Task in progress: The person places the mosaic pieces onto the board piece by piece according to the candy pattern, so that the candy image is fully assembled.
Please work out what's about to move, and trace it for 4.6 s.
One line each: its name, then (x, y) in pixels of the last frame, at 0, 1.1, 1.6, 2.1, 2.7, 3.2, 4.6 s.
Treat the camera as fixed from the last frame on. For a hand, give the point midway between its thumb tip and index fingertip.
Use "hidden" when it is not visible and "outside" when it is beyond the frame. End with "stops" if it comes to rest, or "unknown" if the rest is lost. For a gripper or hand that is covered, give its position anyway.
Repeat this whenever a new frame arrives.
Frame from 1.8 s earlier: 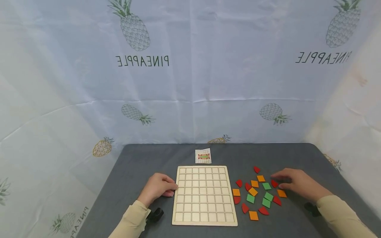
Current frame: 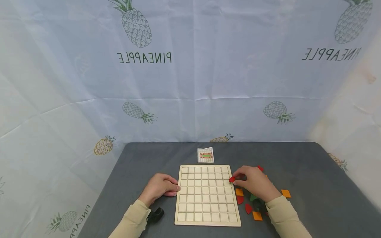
orange square tile: (286, 194) (286, 194) (286, 194) (286, 193) (285, 193) (268, 185) (228, 190)
right hand: (234, 184) (230, 187) (233, 184) (281, 191) (289, 197) (273, 189) (232, 194)

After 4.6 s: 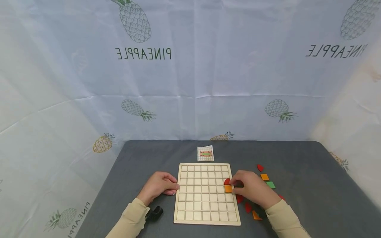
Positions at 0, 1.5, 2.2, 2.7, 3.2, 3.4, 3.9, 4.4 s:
red quarter-circle tile: (248, 208) (248, 208) (248, 207) (247, 203) (230, 196) stops
right hand: (232, 193) (249, 204) (251, 216) (250, 212) (234, 202) stops

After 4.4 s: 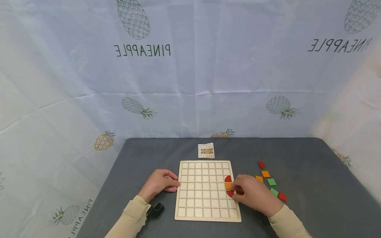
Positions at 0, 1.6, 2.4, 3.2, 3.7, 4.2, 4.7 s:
red quarter-circle tile: hidden (243, 178) (237, 173) (218, 178) stops
right hand: (234, 198) (245, 181) (236, 179) (219, 180) (220, 182) (220, 182) (237, 179)

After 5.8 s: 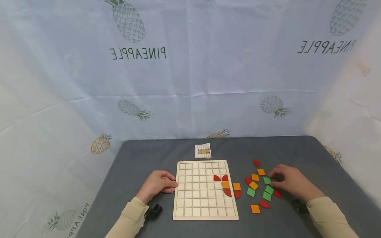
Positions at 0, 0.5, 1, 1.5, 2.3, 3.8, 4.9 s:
green square tile: (267, 180) (256, 177) (224, 180) (219, 185) stops
red quarter-circle tile: (238, 194) (238, 194) (238, 194) hidden hidden (238, 195) (221, 192)
right hand: (272, 184) (260, 183) (226, 185) (221, 189) (221, 190) (239, 202) (222, 197)

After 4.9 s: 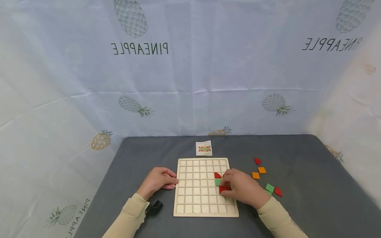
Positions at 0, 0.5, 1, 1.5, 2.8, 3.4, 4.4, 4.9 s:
green square tile: (270, 188) (270, 188) (270, 188) hidden (269, 185) (270, 184) (223, 175) (212, 181)
right hand: (223, 195) (220, 195) (220, 194) (235, 178) (273, 190) (272, 189) (224, 179) (214, 185)

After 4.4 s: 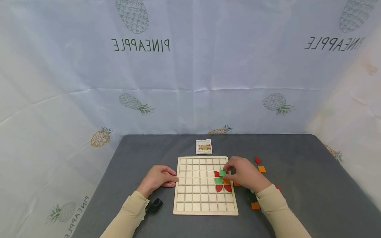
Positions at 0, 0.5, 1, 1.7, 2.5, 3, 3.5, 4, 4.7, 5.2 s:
green square tile: (223, 173) (212, 179) stops
green square tile: (267, 192) (267, 192) (267, 192) (267, 192) (267, 192) (267, 192) (267, 191) (249, 180) (212, 176) (205, 180)
right hand: (224, 177) (214, 183) (213, 184) (218, 182) (268, 198) (269, 199) (270, 198) (252, 186) (214, 180) (207, 184)

